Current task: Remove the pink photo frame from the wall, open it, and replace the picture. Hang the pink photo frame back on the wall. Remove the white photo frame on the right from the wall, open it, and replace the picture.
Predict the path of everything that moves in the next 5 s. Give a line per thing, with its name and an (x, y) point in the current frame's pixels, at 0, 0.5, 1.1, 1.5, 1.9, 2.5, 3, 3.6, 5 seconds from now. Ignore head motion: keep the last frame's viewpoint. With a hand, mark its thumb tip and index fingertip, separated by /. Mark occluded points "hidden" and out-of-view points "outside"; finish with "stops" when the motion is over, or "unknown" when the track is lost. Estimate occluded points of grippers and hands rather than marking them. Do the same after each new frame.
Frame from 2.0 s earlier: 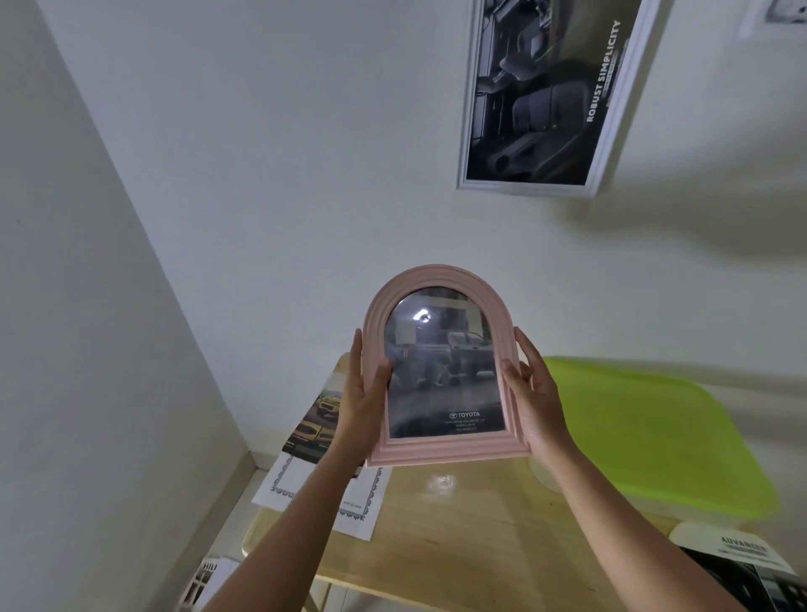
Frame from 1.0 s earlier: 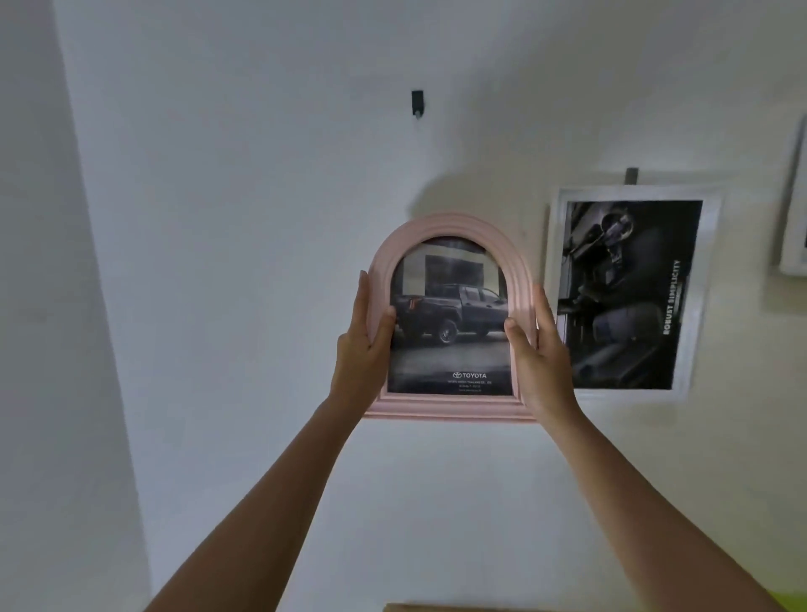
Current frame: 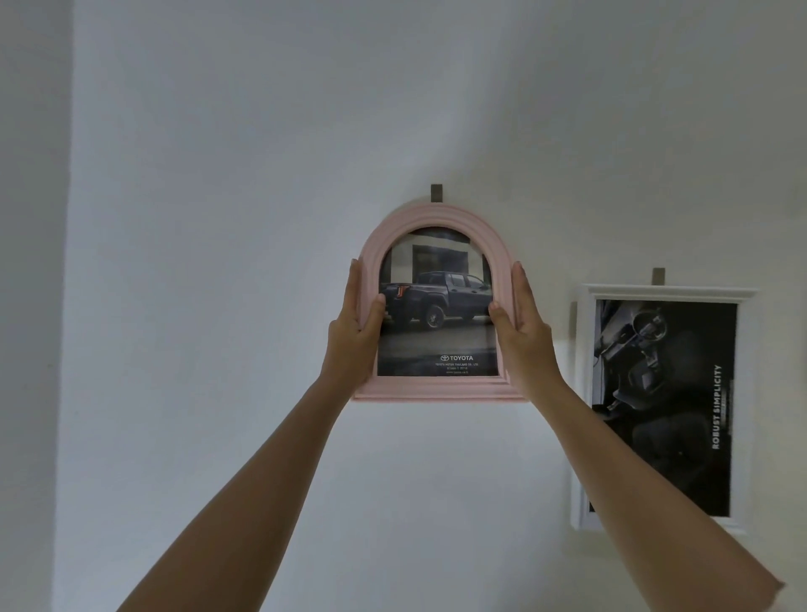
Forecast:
pink arched photo frame: (438, 303) (446, 302) (441, 297) (435, 296) (434, 295) (431, 295) (387, 309) stops
left hand: (378, 294)/(353, 257) (390, 298)/(365, 259) (384, 304)/(358, 267) (376, 306)/(350, 267) (375, 308)/(349, 271) (372, 309)/(349, 271) (593, 239)/(571, 201) outside outside
right hand: (494, 300)/(518, 259) (500, 305)/(527, 263) (493, 319)/(522, 276) (489, 322)/(516, 281) (490, 325)/(516, 285) (492, 328)/(514, 286) (714, 278)/(723, 233) outside outside

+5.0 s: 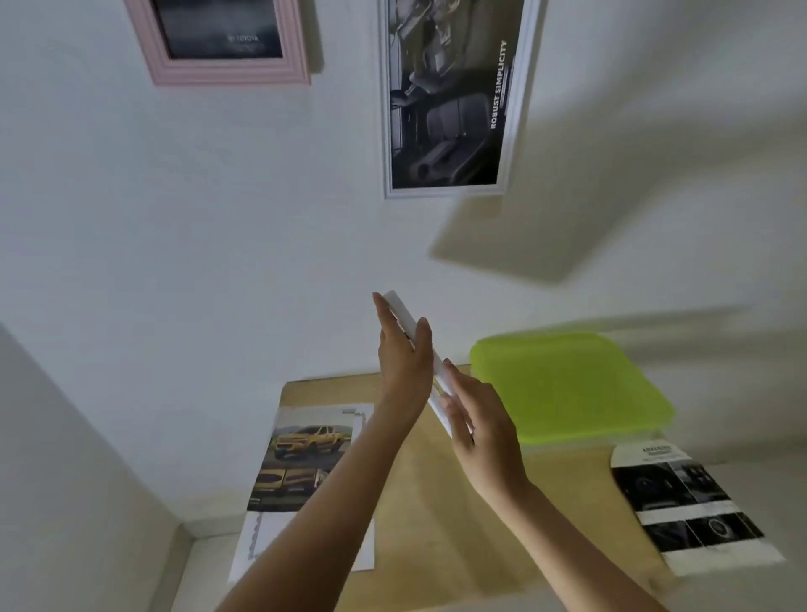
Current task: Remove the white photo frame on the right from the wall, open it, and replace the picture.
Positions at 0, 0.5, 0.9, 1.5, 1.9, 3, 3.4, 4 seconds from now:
small white photo frame: (426, 360) (378, 440) (411, 487) (424, 508) stops
brown backing board: hidden (383, 439) (411, 485) (423, 504) (422, 509) (423, 512) (423, 510) (421, 502)
left hand: (424, 318)/(377, 288) (332, 385)/(317, 365) (364, 441)/(353, 423) (390, 485)/(363, 459) (396, 499)/(369, 467) (437, 573)/(371, 507) (435, 573)/(369, 508) (435, 567)/(368, 506)
right hand: (450, 395)/(444, 360) (428, 422)/(431, 397) (445, 461)/(446, 443) (456, 485)/(461, 464) (453, 483)/(458, 458) (434, 457)/(446, 441) (435, 454)/(447, 436) (446, 491)/(452, 469)

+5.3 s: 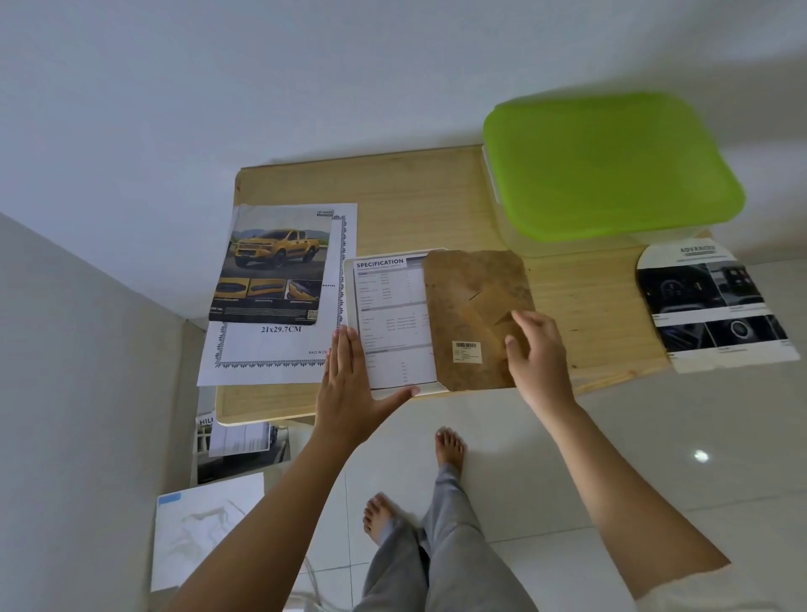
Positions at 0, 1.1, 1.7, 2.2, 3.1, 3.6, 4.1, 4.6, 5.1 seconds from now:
brown backing board: (480, 319) (533, 324) (531, 316) stops
landscape picture with specification table on its back: (396, 322) (396, 322) (396, 322) (398, 324) (395, 328) (397, 329) (398, 321) (540, 312) (689, 327)
left hand: (416, 388)/(348, 325) (405, 397)/(342, 332) (406, 395)/(339, 332) (407, 390)/(342, 335) (406, 390)/(339, 334) (404, 390)/(336, 331) (387, 360)/(342, 324) (505, 329)/(486, 298) (682, 336)/(669, 306)
right hand: (512, 335)/(515, 310) (528, 353)/(550, 319) (442, 311)/(454, 275) (397, 303)/(420, 259) (397, 305)/(417, 259) (432, 344)/(437, 304) (414, 325)/(439, 290) (600, 321)/(606, 278) (777, 334)/(772, 311)

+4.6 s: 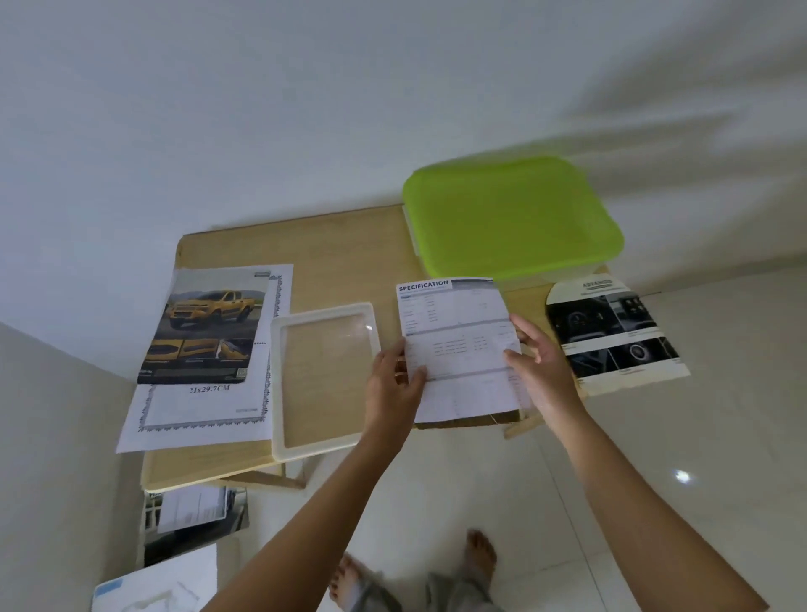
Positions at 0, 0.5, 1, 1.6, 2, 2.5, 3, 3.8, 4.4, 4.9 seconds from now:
landscape picture with specification table on its back: (460, 350) (605, 351) (601, 347) (610, 335) stops
yellow truck picture with safety page on its back: (207, 324) (207, 324) (207, 324) (207, 324) (207, 324) (220, 325) (218, 323) (210, 314) (204, 263) (218, 259)
left hand: (422, 368)/(406, 341) (587, 362)/(574, 335) (593, 360)/(582, 333) (448, 335)/(417, 310) (223, 353)/(197, 327) (222, 360)/(196, 342) (224, 361)/(194, 338) (200, 338)/(177, 322) (182, 244)/(175, 223) (188, 249)/(183, 220)
right hand: (505, 354)/(506, 316) (665, 354)/(658, 333) (668, 354)/(653, 334) (480, 334)/(482, 309) (275, 313)/(281, 285) (227, 309)/(250, 259) (226, 313)/(248, 262) (236, 309)/(251, 278) (198, 271)/(200, 227) (262, 264)/(268, 234)

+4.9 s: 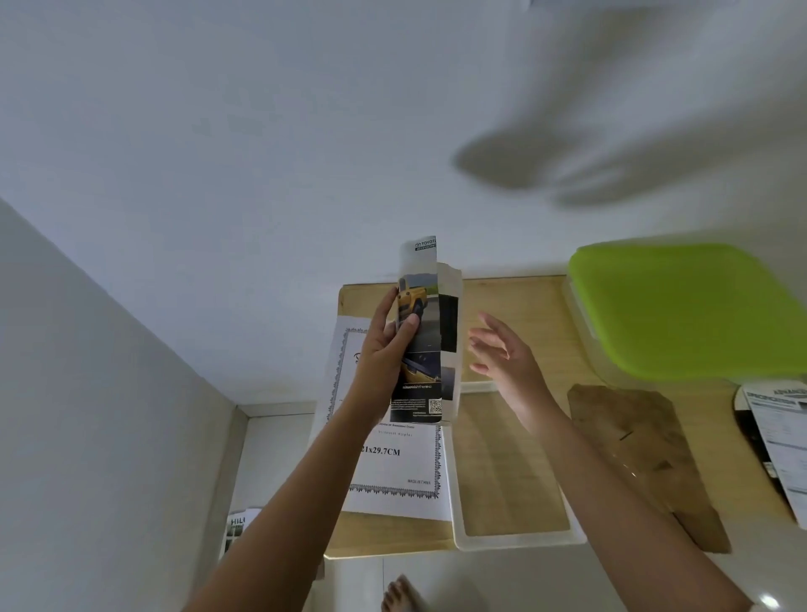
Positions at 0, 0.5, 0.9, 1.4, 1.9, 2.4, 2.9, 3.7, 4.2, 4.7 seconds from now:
brown backing board: (643, 463) (643, 463) (643, 463) (643, 463) (643, 463) (643, 463) (631, 461) (669, 498) (641, 488) (517, 466)
yellow truck picture with safety page on its back: (426, 331) (497, 397) (510, 452) (503, 459) (503, 458) (505, 459) (501, 460) (501, 460) (501, 460) hidden
left hand: (414, 322)/(404, 291) (454, 367)/(458, 337) (461, 448)/(458, 415) (466, 472)/(448, 434) (472, 474)/(453, 435) (473, 469)/(450, 434) (625, 470)/(611, 430) (645, 485)/(606, 447) (603, 458)/(581, 423) (472, 451)/(450, 421)
right hand: (471, 341)/(474, 311) (532, 388)/(537, 353) (548, 440)/(546, 394) (541, 457)/(548, 416) (541, 458)/(548, 415) (549, 458)/(552, 417) (651, 481)/(658, 438) (699, 499)/(728, 464) (670, 480)/(688, 446) (540, 450)/(558, 409)

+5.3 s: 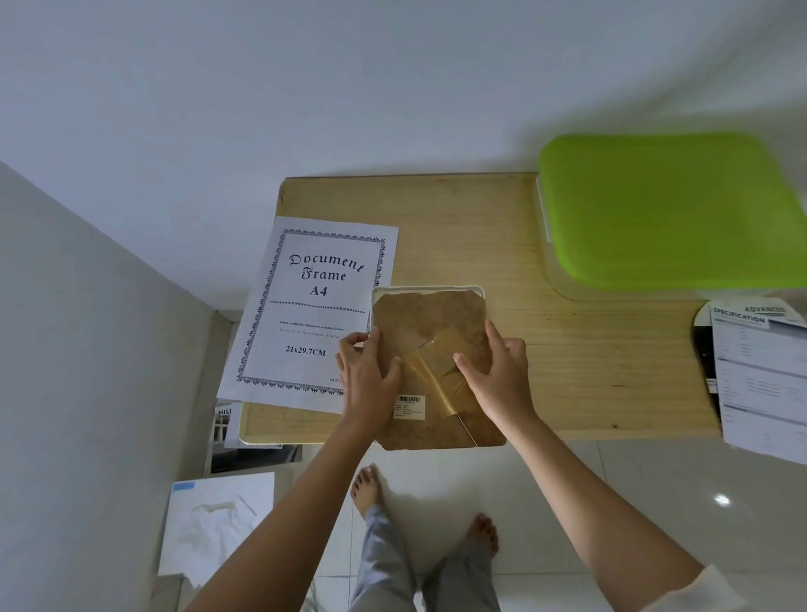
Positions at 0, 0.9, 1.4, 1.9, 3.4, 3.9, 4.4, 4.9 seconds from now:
left hand: (397, 355)/(373, 323) (405, 352)/(372, 315) (400, 351)/(372, 316) (399, 381)/(374, 338) (426, 410)/(375, 345) (402, 403)/(372, 357) (401, 406)/(371, 357) (400, 399)/(371, 357)
right hand: (457, 350)/(490, 316) (456, 347)/(482, 312) (453, 347)/(480, 311) (457, 387)/(483, 330) (465, 400)/(482, 347) (425, 400)/(439, 351) (449, 386)/(474, 342) (464, 384)/(491, 345)

